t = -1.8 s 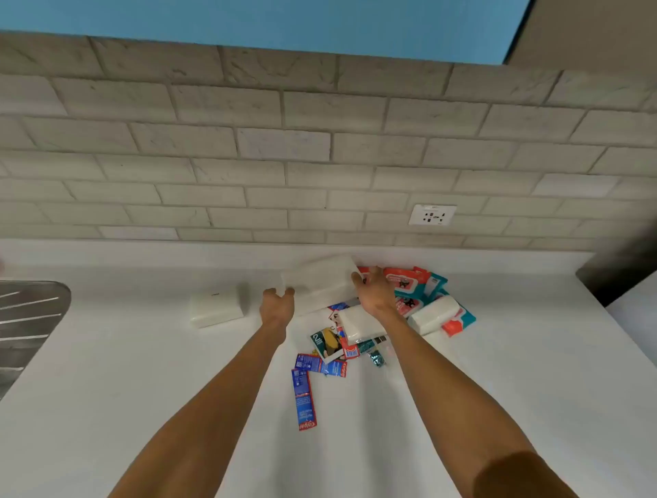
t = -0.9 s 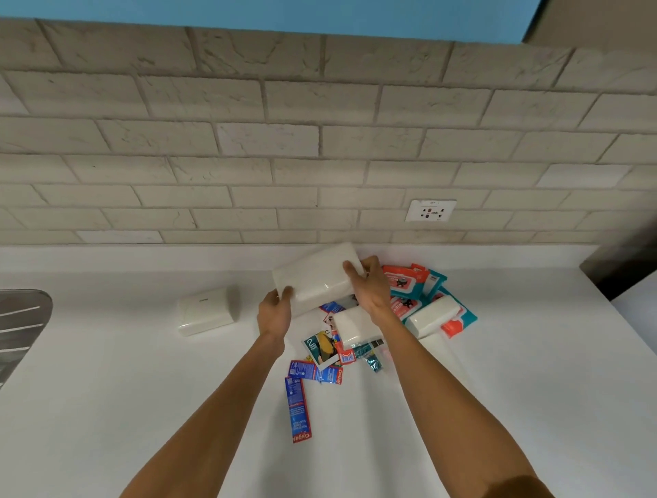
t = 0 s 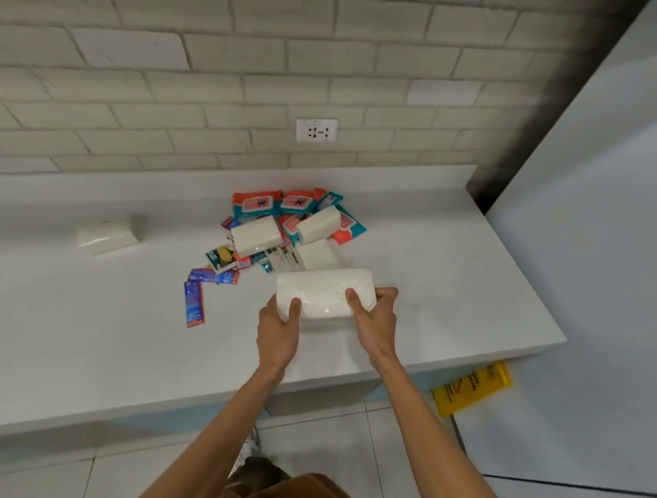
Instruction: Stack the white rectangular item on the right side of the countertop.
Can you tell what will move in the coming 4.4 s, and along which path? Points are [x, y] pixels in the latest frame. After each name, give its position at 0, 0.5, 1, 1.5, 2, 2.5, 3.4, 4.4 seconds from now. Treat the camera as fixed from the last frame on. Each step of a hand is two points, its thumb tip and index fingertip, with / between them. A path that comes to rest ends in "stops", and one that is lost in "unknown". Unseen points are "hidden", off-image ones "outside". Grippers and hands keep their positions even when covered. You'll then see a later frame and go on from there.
large white tissue pack: [325, 293] [374, 326] [379, 319] [409, 301] [463, 267] [482, 242] [475, 203] [471, 194]
left hand: [295, 297]/[289, 290] [356, 324]/[341, 314] [364, 310]/[343, 299] [416, 303]/[388, 293] [469, 261]/[444, 257] [488, 247]/[471, 250] [479, 206]/[463, 210] [474, 193]/[456, 198]
right hand: [352, 289]/[371, 291] [400, 334]/[421, 325] [389, 351]/[406, 329] [405, 336]/[427, 313] [471, 301]/[483, 273] [501, 259]/[504, 241] [498, 211]/[496, 213] [491, 199]/[492, 201]

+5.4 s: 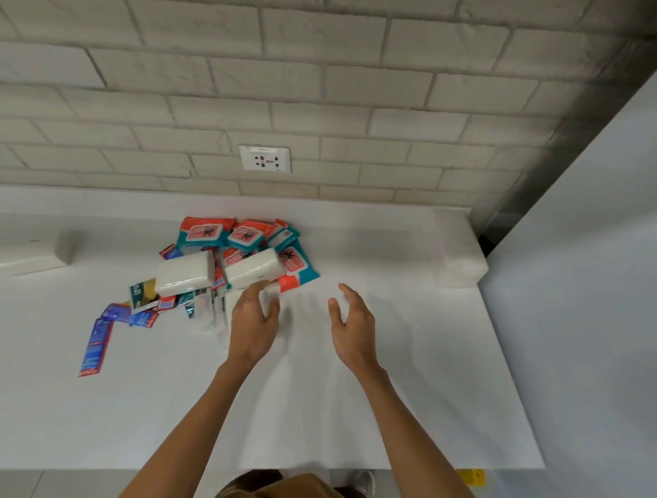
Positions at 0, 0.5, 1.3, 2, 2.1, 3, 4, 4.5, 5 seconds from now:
small white tissue pack: [249, 308] [246, 313] [278, 331] [356, 333] [367, 330] [408, 302] [408, 258] [407, 241] [405, 236]
left hand: [277, 299]/[269, 284] [230, 311]/[230, 292] [263, 341]/[268, 318] [340, 355]/[347, 335] [353, 351]/[359, 329] [407, 317]/[407, 297] [411, 271]/[412, 256] [415, 252]/[414, 237] [412, 254]/[412, 235]
right hand: [334, 300]/[342, 285] [234, 320]/[250, 302] [270, 364]/[287, 339] [359, 368]/[358, 342] [373, 364]/[370, 337] [458, 265]/[469, 248] [448, 265]/[460, 247] stops

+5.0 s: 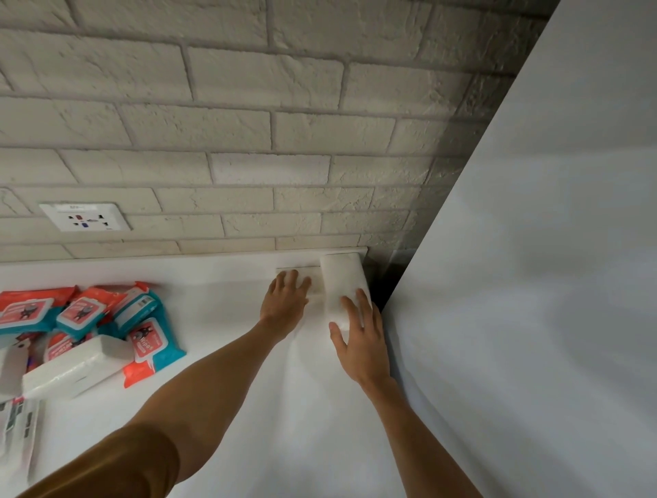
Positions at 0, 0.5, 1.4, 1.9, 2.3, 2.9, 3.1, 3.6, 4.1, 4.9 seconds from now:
small white tissue pack: [78, 368] [78, 368] [78, 368] [80, 367] [94, 393] [131, 446] [125, 454] [160, 447] [255, 417] [298, 381]
left hand: [302, 309]/[302, 287] [303, 305]/[302, 273] [87, 409]/[75, 380] [69, 394]/[61, 354] [76, 440]/[80, 386] outside/[118, 438] outside/[96, 451] outside/[121, 454] [224, 460]/[226, 423] [288, 408]/[288, 379]
right hand: [333, 325]/[347, 300] [329, 317]/[346, 295] [236, 422]/[249, 388] [217, 440]/[238, 403] [211, 444]/[236, 406] [189, 453]/[210, 421] [122, 480]/[145, 438] [147, 493]/[150, 454] [257, 453]/[255, 420] [348, 327]/[350, 308]

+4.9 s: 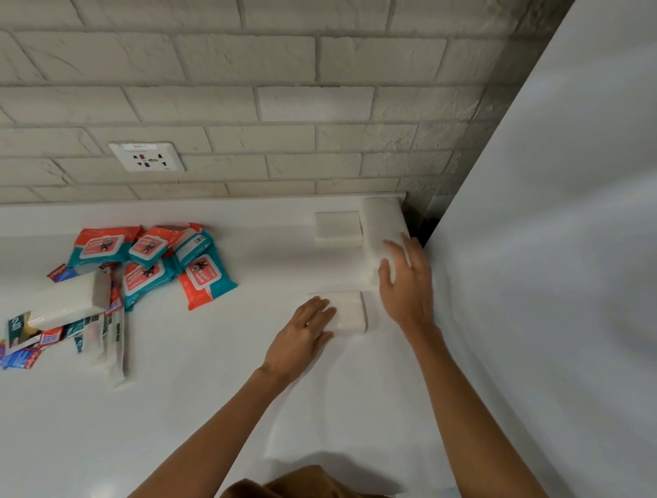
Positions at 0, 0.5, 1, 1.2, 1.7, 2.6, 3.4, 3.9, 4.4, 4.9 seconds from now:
small white tissue pack: [338, 313] [349, 291] [345, 263] [343, 259] [342, 258] [347, 257] stops
small white tissue pack: [69, 300] [69, 300] [69, 300] [69, 300] [69, 300] [69, 300] [69, 300] [76, 296] [87, 297] [103, 301]
left hand: [330, 333]/[329, 308] [340, 304]/[341, 282] [337, 280]/[339, 260] [340, 274]/[340, 253] [347, 279]/[314, 236] [319, 272]/[303, 250] [101, 344]/[104, 324] [56, 325]/[40, 279] [52, 333]/[51, 285] [70, 339]/[53, 288]
right hand: [387, 262]/[389, 245] [382, 254]/[393, 232] [381, 252]/[395, 230] [380, 248]/[395, 226] [388, 236]/[395, 235] [370, 233]/[377, 223] [186, 354]/[197, 332] [175, 359]/[192, 329] [173, 356]/[190, 327] [179, 353]/[191, 331]

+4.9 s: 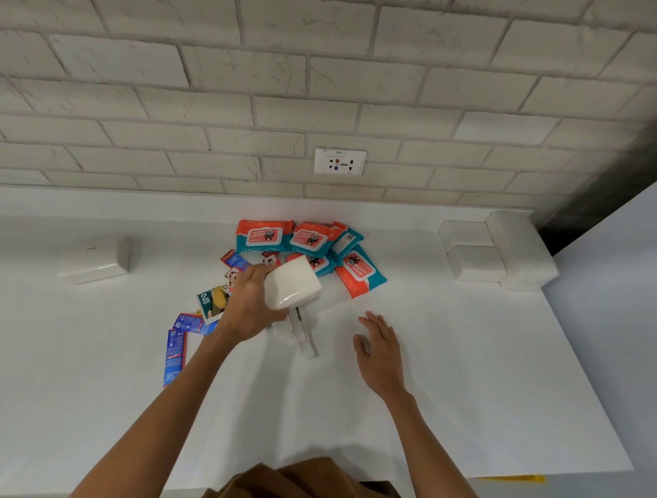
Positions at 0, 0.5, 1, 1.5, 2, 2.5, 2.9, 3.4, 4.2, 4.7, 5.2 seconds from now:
small white tissue pack: [289, 284] [375, 299] [451, 284] [472, 269] [481, 265] [488, 264] [482, 254] [475, 233] stops
left hand: [290, 313]/[272, 268] [377, 327]/[370, 276] [467, 287]/[434, 276] [487, 268]/[459, 264] [498, 259]/[455, 246] [512, 279]/[491, 251] [500, 262]/[484, 237] [489, 245]/[477, 221] [491, 240]/[478, 214] [472, 247]/[454, 222] [386, 298]/[366, 273]
right hand: [358, 335]/[361, 317] [401, 298]/[406, 289] [486, 286]/[488, 278] [541, 262]/[536, 254] [527, 265]/[536, 248] [526, 265]/[536, 246] [525, 265]/[535, 244] [525, 264]/[537, 240] [527, 260]/[537, 237] [516, 255]/[520, 240] [429, 300]/[435, 278]

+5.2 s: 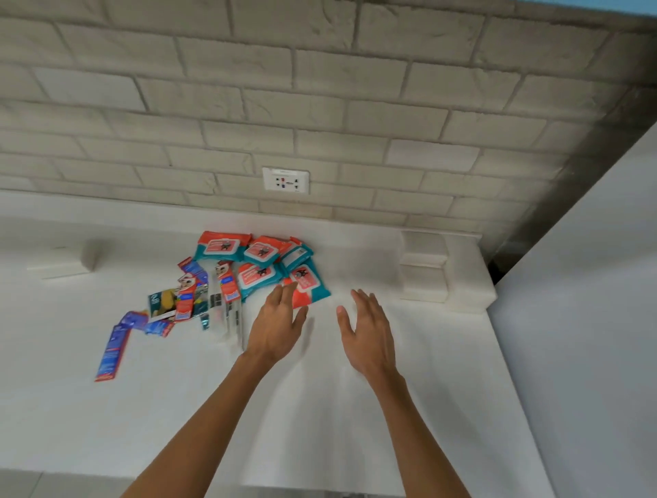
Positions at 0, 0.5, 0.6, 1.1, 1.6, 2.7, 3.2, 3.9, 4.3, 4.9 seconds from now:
small white tissue pack: [61, 260] [61, 260] [61, 260] [61, 260] [61, 260] [3, 286] [2, 328] [157, 422] [255, 404] [338, 338]
left hand: [306, 305]/[293, 281] [149, 366]/[140, 341] [115, 374]/[109, 352] [7, 346]/[8, 338] outside outside outside [105, 478]/[136, 384] [230, 423]/[236, 369] [333, 341]/[319, 321]
right hand: [342, 307]/[357, 289] [198, 345]/[224, 319] [169, 349]/[195, 322] [112, 322]/[130, 306] [61, 261]/[80, 256] outside/[26, 266] [3, 350]/[15, 319] [157, 449]/[181, 454] [263, 427]/[288, 418] [365, 353]/[373, 343]

